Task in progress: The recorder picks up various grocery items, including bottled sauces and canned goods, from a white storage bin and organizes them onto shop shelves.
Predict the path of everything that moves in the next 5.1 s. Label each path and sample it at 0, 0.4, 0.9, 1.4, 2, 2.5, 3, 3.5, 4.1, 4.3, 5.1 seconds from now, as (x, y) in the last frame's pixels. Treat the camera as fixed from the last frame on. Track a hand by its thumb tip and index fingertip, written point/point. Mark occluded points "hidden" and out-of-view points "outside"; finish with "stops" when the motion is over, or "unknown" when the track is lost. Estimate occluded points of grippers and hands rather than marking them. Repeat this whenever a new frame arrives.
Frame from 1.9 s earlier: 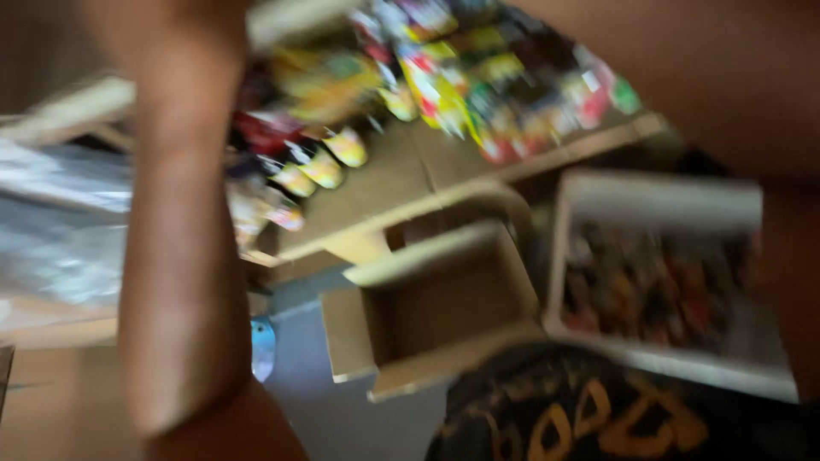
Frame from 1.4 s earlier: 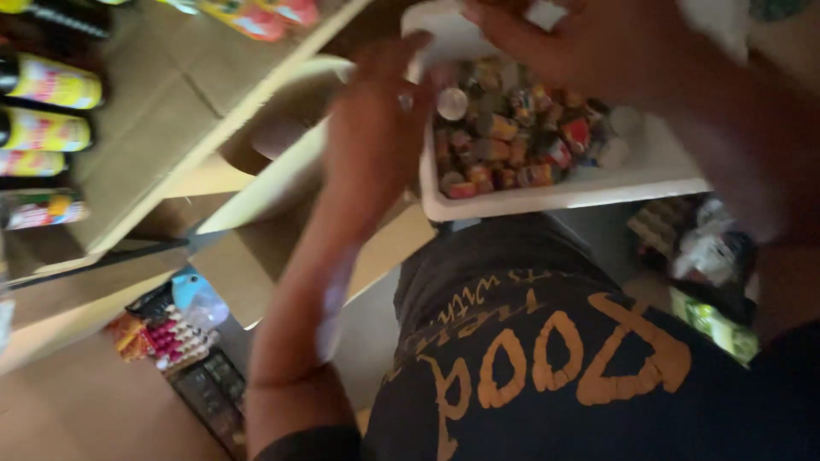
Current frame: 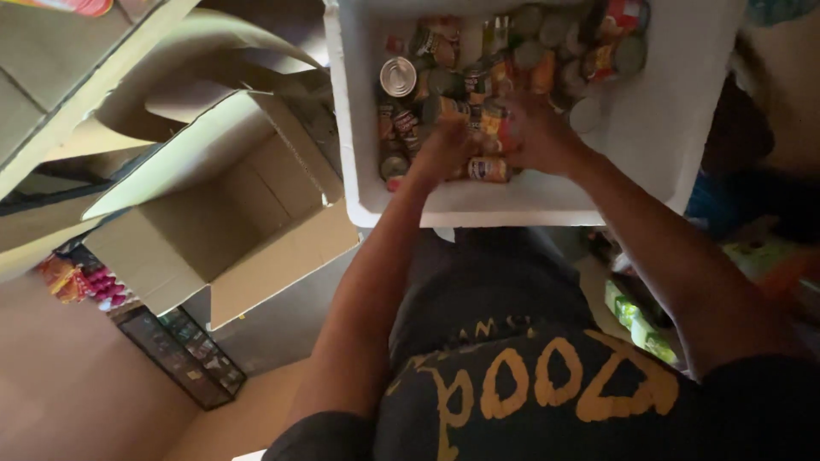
red Lucky 7 carne norte can: (497, 128) (439, 149) (315, 243) (249, 256) (262, 249) (270, 248) (258, 255) (260, 255) (262, 246) (259, 243) (255, 233)
left hand: (472, 142)/(468, 126) (442, 159)/(434, 108) (285, 280)/(258, 168) (243, 305)/(182, 185) (259, 271)/(207, 213) (263, 279)/(215, 221) (262, 283)/(197, 231) (264, 280)/(192, 231) (269, 271)/(196, 218) (265, 270)/(192, 214) (215, 260)/(173, 163)
right hand: (503, 163)/(495, 107) (457, 210)/(448, 109) (371, 284)/(326, 182) (317, 316)/(252, 175) (298, 300)/(260, 157) (307, 282)/(275, 158) (293, 296)/(255, 170) (295, 295)/(263, 168) (295, 294)/(268, 161) (294, 285)/(265, 158) (279, 272)/(250, 155)

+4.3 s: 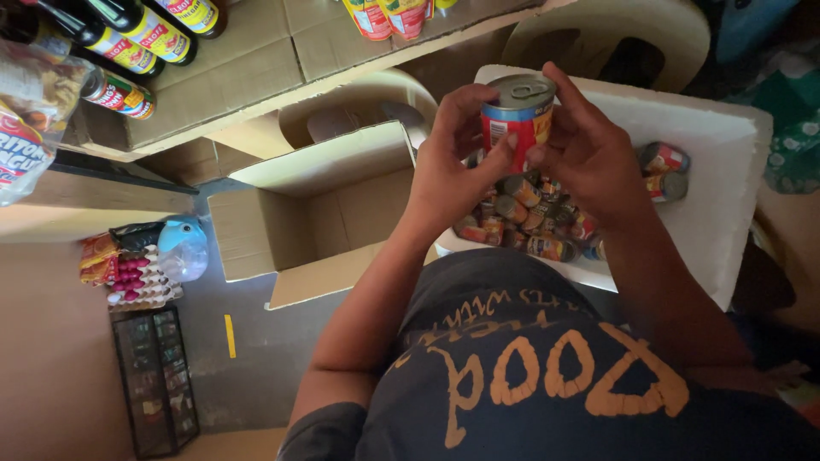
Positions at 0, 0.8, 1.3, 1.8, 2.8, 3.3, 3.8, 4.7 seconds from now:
red Lucky 7 carne norte can: (518, 122) (521, 113) (502, 114) (494, 107) (477, 91) (429, 102) (358, 86) (228, 92)
left hand: (511, 141)/(489, 91) (492, 120)/(484, 66) (448, 95)/(489, 65) (440, 85)/(477, 51) (465, 142)/(447, 58) (391, 79)/(409, 63) (323, 130)/(277, 12) (214, 145)/(161, 47)
right hand: (526, 157)/(552, 69) (516, 148)/(562, 55) (541, 115)/(550, 60) (520, 125)/(541, 54) (515, 118)/(486, 88) (457, 105)/(446, 33) (405, 131)/outside (276, 143)/outside

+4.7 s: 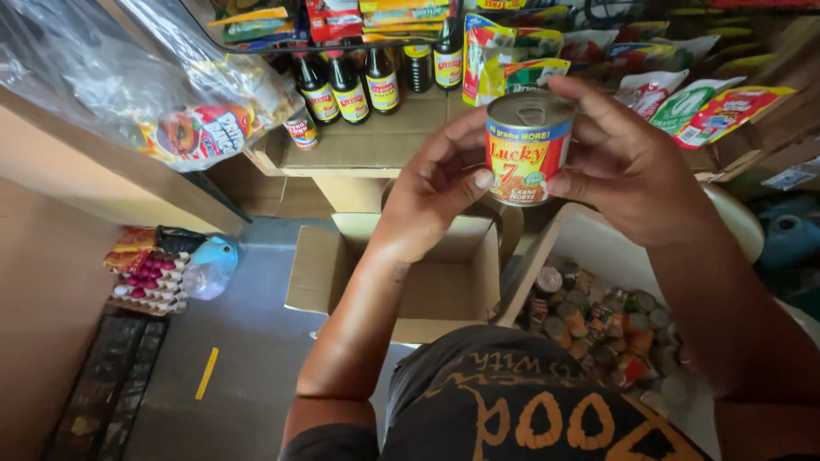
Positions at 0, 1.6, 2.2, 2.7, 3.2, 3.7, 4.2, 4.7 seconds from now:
red Lucky 7 carne norte can: (528, 147) outside outside hidden hidden hidden hidden hidden
red Lucky 7 carne norte can: (723, 356) (723, 356) (723, 356) (723, 356) (723, 356) (723, 356) (716, 357) (753, 316)
left hand: (492, 176)/(487, 109) outside outside outside (645, 233)/(657, 217) (653, 325)/(654, 318) (664, 359)/(665, 354) (738, 323)/(725, 285)
right hand: (550, 188)/(555, 78) outside outside unknown

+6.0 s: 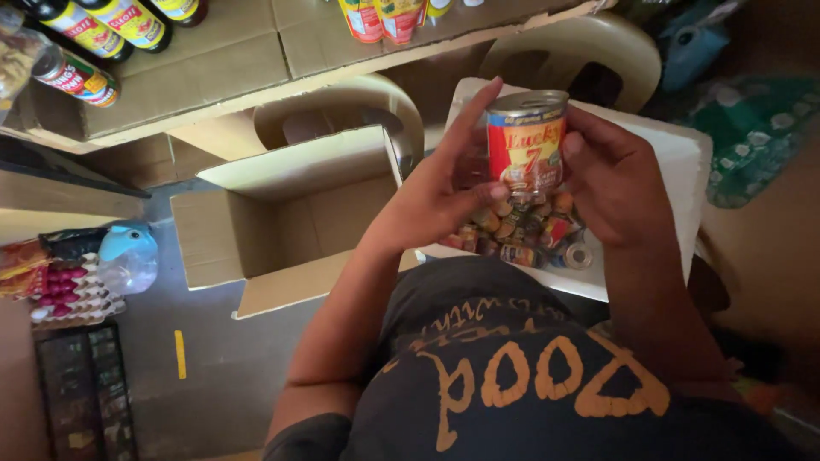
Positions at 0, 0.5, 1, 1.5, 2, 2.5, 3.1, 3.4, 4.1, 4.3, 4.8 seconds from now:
red Lucky 7 carne norte can: (527, 143) (491, 146) (483, 133) (481, 138) (473, 157) (480, 154) (478, 154) (477, 149) (468, 148) (464, 145) (457, 146)
left hand: (509, 194)/(488, 89) (513, 196)/(472, 90) (493, 208)/(431, 67) (464, 193)/(446, 80) (476, 194)/(452, 108) (485, 190)/(458, 97) (475, 207)/(432, 108) (475, 203)/(443, 100) (457, 192)/(438, 101) (445, 190)/(434, 100) (456, 201)/(422, 109)
right hand: (569, 139)/(553, 105) (536, 147)/(542, 119) (520, 158)/(516, 105) (528, 138)/(505, 107) (513, 145)/(504, 109) (529, 147)/(513, 114) (528, 152)/(492, 137) (515, 146)/(488, 120) (507, 151)/(503, 110) (502, 158)/(500, 107) (487, 180)/(496, 105)

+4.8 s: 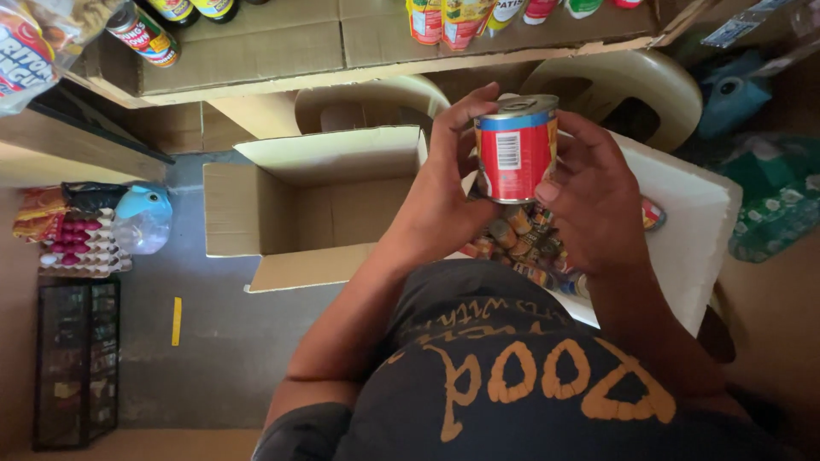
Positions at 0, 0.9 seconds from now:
right hand: (541, 187)/(560, 117) (564, 151)/(517, 132)

